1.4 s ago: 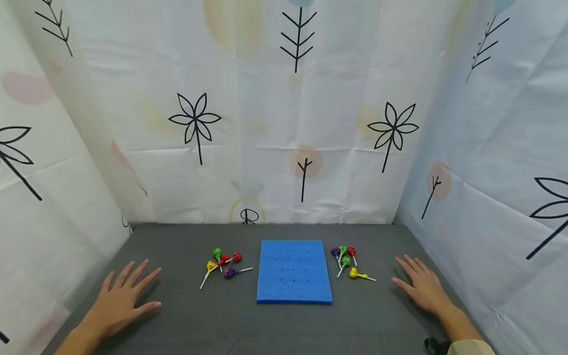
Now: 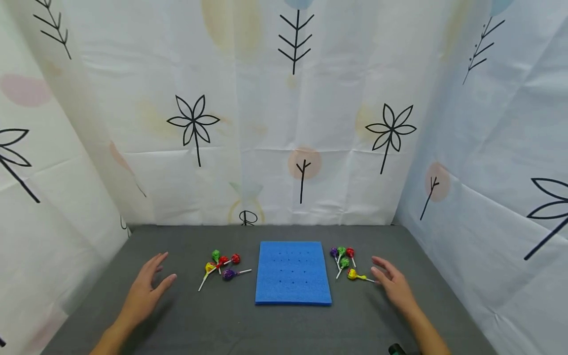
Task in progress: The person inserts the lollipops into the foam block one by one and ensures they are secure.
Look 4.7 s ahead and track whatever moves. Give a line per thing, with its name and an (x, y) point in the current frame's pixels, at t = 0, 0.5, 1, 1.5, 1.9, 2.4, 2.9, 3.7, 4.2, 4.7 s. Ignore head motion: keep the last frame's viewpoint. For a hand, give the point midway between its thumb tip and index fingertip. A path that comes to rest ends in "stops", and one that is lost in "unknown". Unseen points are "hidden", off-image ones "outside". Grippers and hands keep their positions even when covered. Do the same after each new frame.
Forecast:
left hand: (168, 266) (171, 263) (182, 263) (189, 262) (196, 260) (202, 263) (206, 266) stops
right hand: (372, 265) (356, 263) (342, 265) (327, 267) (324, 268) (322, 272) stops

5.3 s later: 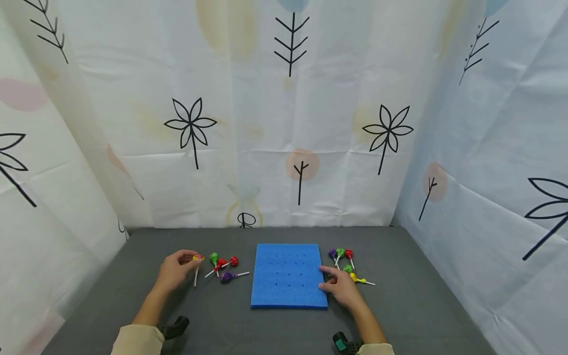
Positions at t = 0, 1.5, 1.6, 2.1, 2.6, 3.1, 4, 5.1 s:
yellow lollipop: (197, 259) (226, 226) (231, 228) (248, 234) (255, 240) (259, 245) (265, 246) (275, 246)
left hand: (196, 259) (224, 227) (228, 229) (246, 234) (252, 242) (256, 245) (263, 246) (274, 244)

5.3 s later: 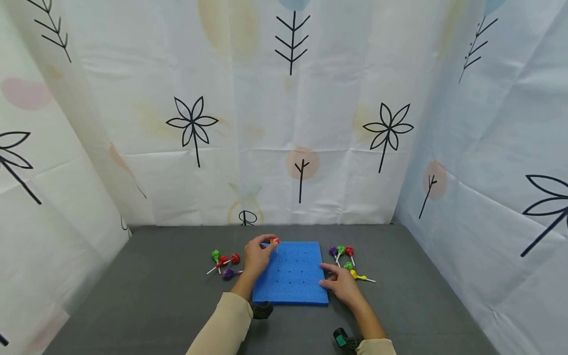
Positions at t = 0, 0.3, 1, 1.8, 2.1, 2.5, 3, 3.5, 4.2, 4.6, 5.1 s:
left hand: (274, 241) (275, 241) (271, 241) (260, 257) (253, 263) (246, 270) (236, 274) (232, 274) (227, 278) stops

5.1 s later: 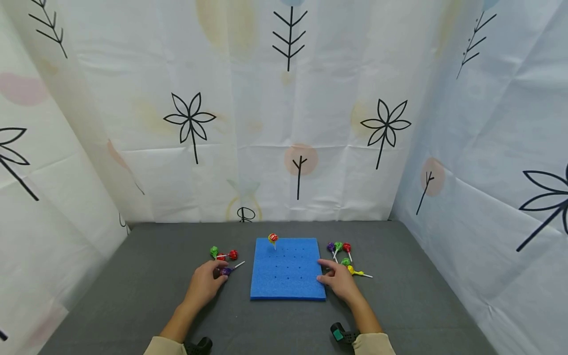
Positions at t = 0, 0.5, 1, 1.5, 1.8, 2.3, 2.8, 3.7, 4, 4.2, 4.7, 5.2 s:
purple lollipop: (226, 271) (226, 270) (229, 264) (232, 258) (239, 255) (252, 248) (266, 241) (280, 236) (281, 234) (282, 234) (284, 235) (287, 236)
left hand: (225, 273) (224, 273) (224, 268) (229, 261) (236, 257) (250, 250) (266, 242) (281, 237) (283, 236) (283, 236) (285, 235) (288, 238)

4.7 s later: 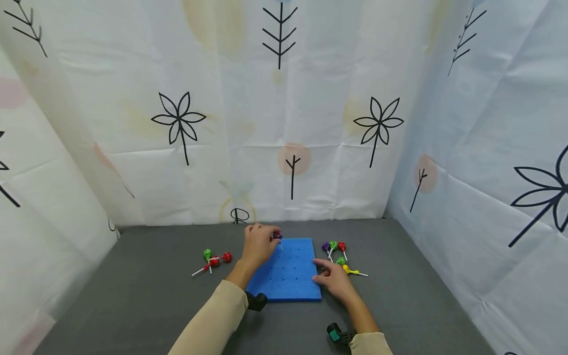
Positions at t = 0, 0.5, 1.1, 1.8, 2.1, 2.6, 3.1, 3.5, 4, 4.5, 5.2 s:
left hand: (279, 236) (282, 238) (281, 238) (268, 236) (259, 237) (245, 240) (239, 246) (236, 250) (233, 253) (225, 255) (214, 260)

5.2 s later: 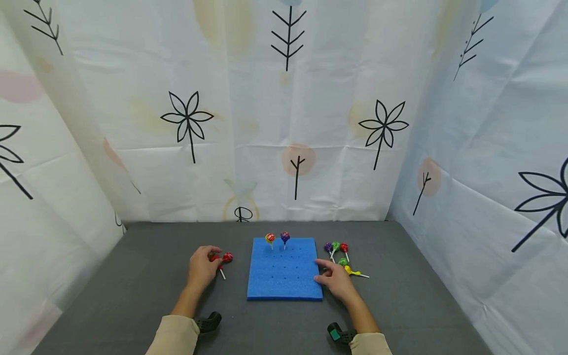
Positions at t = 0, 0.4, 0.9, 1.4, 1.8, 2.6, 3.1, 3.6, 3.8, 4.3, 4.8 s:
red lollipop: (217, 257) (215, 257) (215, 259) (218, 263) (217, 262) (214, 257) (213, 250) (212, 239) (214, 237) (227, 236) (240, 240)
left hand: (218, 257) (216, 260) (215, 261) (216, 264) (215, 263) (212, 258) (212, 248) (212, 236) (214, 234) (225, 231) (238, 239)

